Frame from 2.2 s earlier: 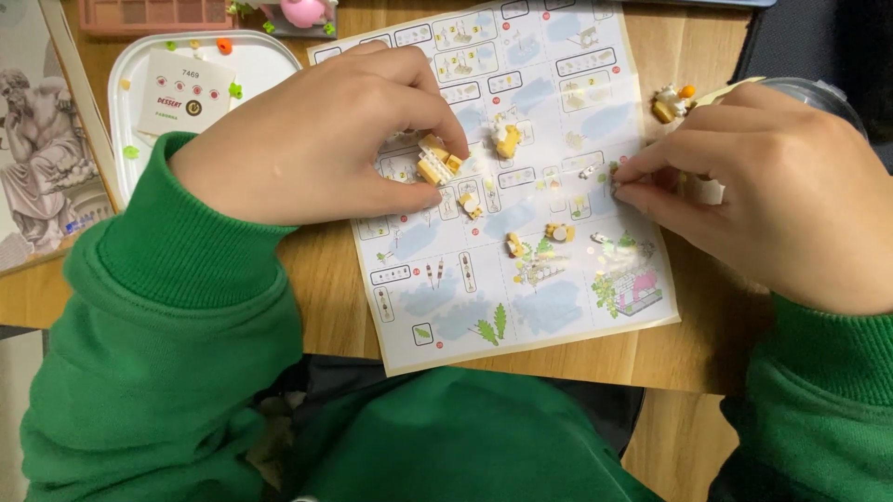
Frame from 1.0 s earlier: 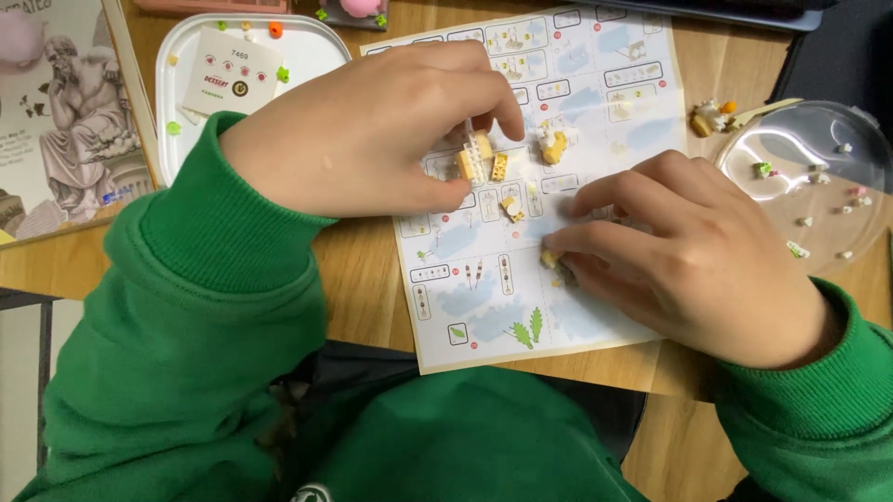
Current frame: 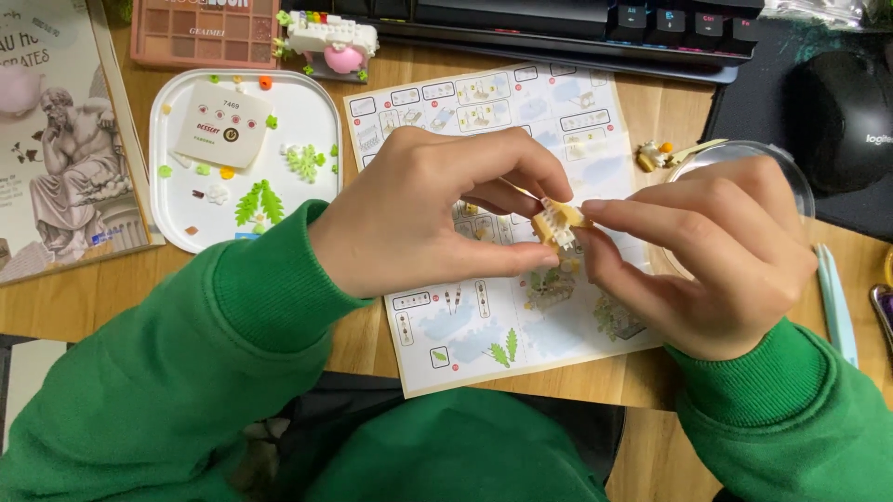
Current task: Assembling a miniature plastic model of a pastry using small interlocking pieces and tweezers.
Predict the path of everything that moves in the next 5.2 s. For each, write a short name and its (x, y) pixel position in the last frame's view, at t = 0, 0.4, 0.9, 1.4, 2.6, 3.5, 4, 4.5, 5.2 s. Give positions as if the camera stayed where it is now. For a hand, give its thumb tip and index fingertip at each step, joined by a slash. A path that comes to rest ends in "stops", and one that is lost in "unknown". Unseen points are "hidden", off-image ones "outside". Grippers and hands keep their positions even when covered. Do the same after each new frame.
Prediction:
yellow and white brick pastry model: (555, 227) (557, 227) (566, 212) (565, 234) (579, 225) (578, 257) stops
left hand: (555, 257)/(560, 203) (558, 252)/(557, 213) (554, 232)/(568, 219) (557, 244)/(585, 205) (565, 247)/(571, 211) (568, 283)/(577, 229) (569, 294)/(576, 234) (567, 300)/(571, 233) (561, 301)/(561, 234)
right hand: (582, 212)/(595, 204) (577, 229)/(597, 206) (574, 240)/(589, 204) (577, 252)/(556, 222) (571, 273)/(609, 209) (578, 281)/(604, 237) (584, 279)/(604, 233) (582, 279)/(600, 231) (583, 282)/(595, 233)

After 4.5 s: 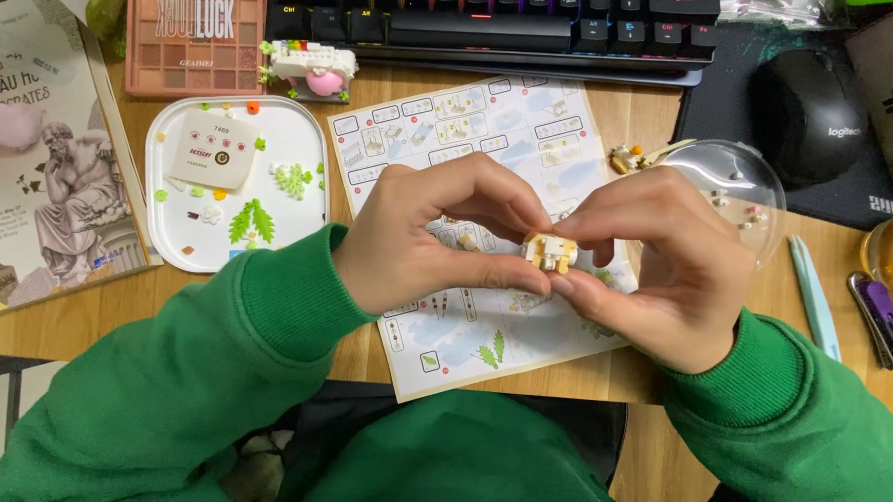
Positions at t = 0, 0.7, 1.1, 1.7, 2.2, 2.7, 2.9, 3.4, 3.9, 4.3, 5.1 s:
yellow and white brick pastry model: (550, 252) (544, 256) (545, 249) (541, 208) (538, 194) (539, 199) (539, 200) (537, 192) (548, 194) (543, 202) (552, 192)
left hand: (539, 295)/(539, 231) (534, 295)/(531, 232) (534, 286)/(530, 228) (535, 236)/(525, 193) (537, 214)/(516, 190) (535, 228)/(519, 182) (534, 231)/(519, 183) (529, 213)/(518, 174) (529, 219)/(522, 180) (535, 235)/(525, 194) (537, 218)/(534, 185)
right hand: (556, 274)/(571, 228) (556, 277)/(566, 231) (553, 270)/(566, 228) (551, 244)/(558, 200) (553, 221)/(549, 188) (549, 233)/(553, 196) (548, 237)/(552, 200) (554, 219)/(554, 188) (564, 217)/(565, 184) (554, 231)/(559, 193) (568, 209)/(577, 168)

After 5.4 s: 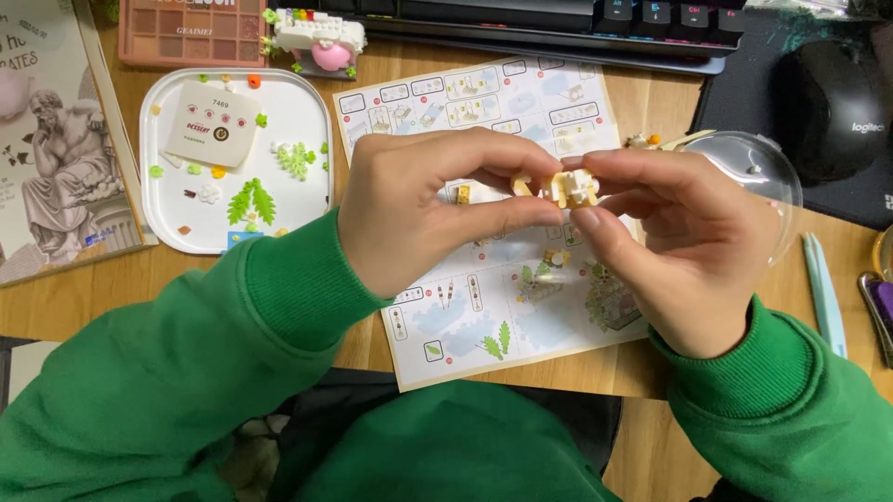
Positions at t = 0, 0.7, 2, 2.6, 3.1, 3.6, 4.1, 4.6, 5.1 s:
yellow and white brick pastry model: (575, 188) (580, 187) (582, 179) (573, 158) (585, 168) (561, 169) (576, 154) (525, 209) (539, 189)
left hand: (557, 221)/(553, 172) (561, 218)/(560, 177) (553, 202)/(559, 166) (540, 174)/(560, 174) (555, 211)/(551, 193) (544, 192)/(530, 179) (555, 219)/(534, 155) (559, 242)/(557, 180) (546, 201)/(559, 168)
right hand: (579, 212)/(598, 163) (576, 201)/(609, 169) (593, 201)/(638, 170) (579, 190)/(586, 173) (585, 188)/(601, 149) (553, 207)/(584, 159) (594, 180)/(592, 139) (560, 204)/(527, 193) (562, 196)/(548, 186)

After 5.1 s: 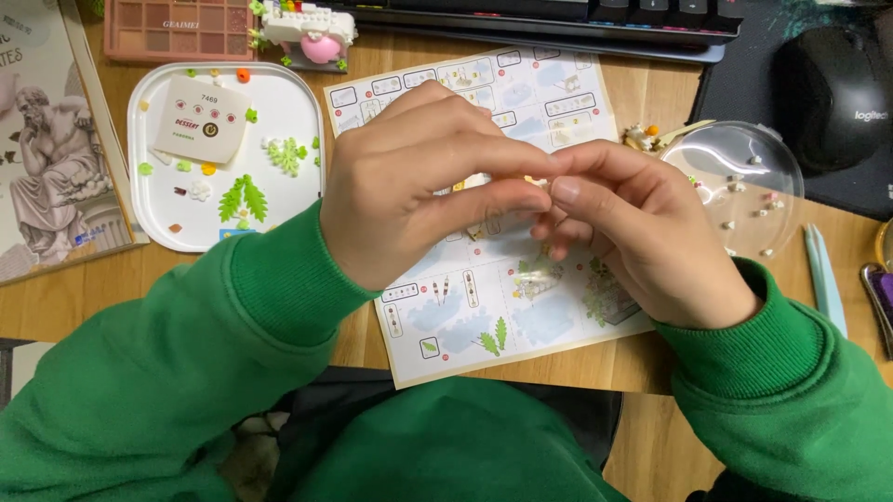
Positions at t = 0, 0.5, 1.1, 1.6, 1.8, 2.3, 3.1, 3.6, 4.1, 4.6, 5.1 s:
yellow and white brick pastry model: (534, 183) (536, 196) (538, 206) (543, 196) (542, 188) (543, 195) (561, 181) (560, 155) (480, 168) (537, 260) (542, 301)
light blue tweezers: (825, 280) (825, 280) (825, 280) (825, 280) (825, 280) (825, 280) (825, 280) (825, 280) (778, 253) (611, 333) (577, 355)
left hand: (540, 195)/(553, 161) (533, 166)/(565, 101) (542, 187)/(566, 160) (527, 174)/(559, 169) (536, 201)/(560, 164) (541, 198)/(565, 174) (541, 223)/(558, 117) (543, 192)/(572, 118) (461, 200)/(480, 116) (521, 299)/(538, 214) (517, 336)/(525, 241)
right hand: (558, 190)/(544, 180) (567, 184)/(537, 170) (565, 192)/(546, 175) (573, 184)/(558, 168) (573, 186)/(566, 168) (559, 206)/(555, 160) (570, 204)/(593, 167) (672, 179)/(711, 118) (769, 259)/(803, 235) (640, 374)/(644, 349) (582, 341)/(584, 342)

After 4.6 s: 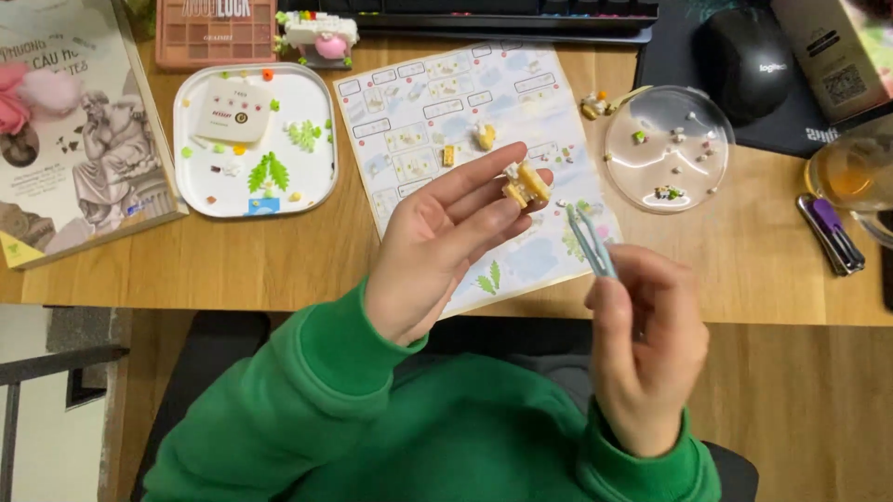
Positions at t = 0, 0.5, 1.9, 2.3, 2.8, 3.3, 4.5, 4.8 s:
yellow and white brick pastry model: (525, 184) (530, 213) (519, 215) (521, 213) (520, 216) (514, 216) (520, 214) (541, 213)
light blue tweezers: (590, 243) (563, 262) (546, 250) (562, 254) (549, 259) (539, 255) (538, 250) (556, 248)
left hand: (513, 211)/(523, 152) (512, 237)/(513, 170) (494, 229)/(511, 184) (499, 228)/(516, 183) (491, 226)/(507, 181) (489, 223)/(508, 189) (510, 237)/(511, 187) (513, 231)/(529, 187)
right hand: (619, 282)/(621, 263) (569, 266)/(569, 257) (548, 260)/(552, 254) (584, 269)/(583, 260) (568, 271)/(562, 256) (572, 277)/(560, 250) (569, 271)/(556, 249) (588, 272)/(576, 249)

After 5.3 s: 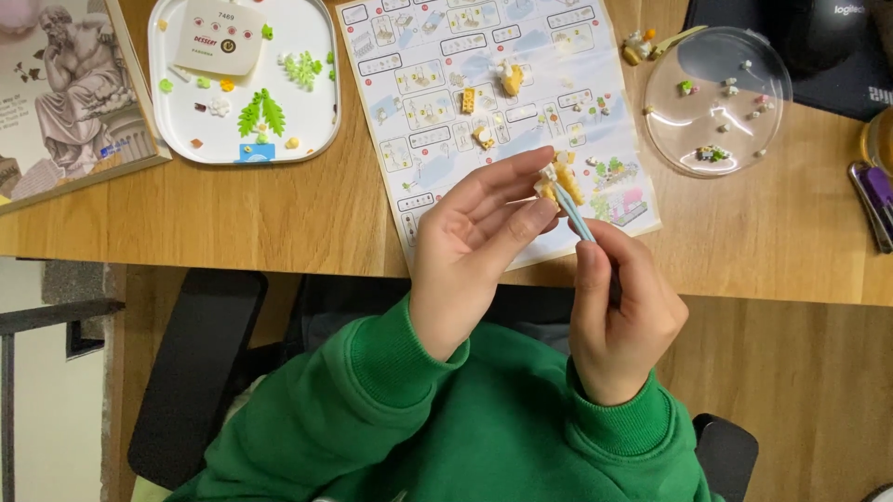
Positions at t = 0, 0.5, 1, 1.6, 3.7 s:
yellow and white brick pastry model: (558, 184) (557, 184) (560, 188) (551, 179) (508, 170)
light blue tweezers: (575, 219) (571, 223) (571, 223) (565, 220) (865, 239)
left hand: (547, 212)/(546, 158) (546, 210)/(545, 159) (541, 208)/(550, 160) (537, 204)/(543, 156) (494, 177)/(502, 143)

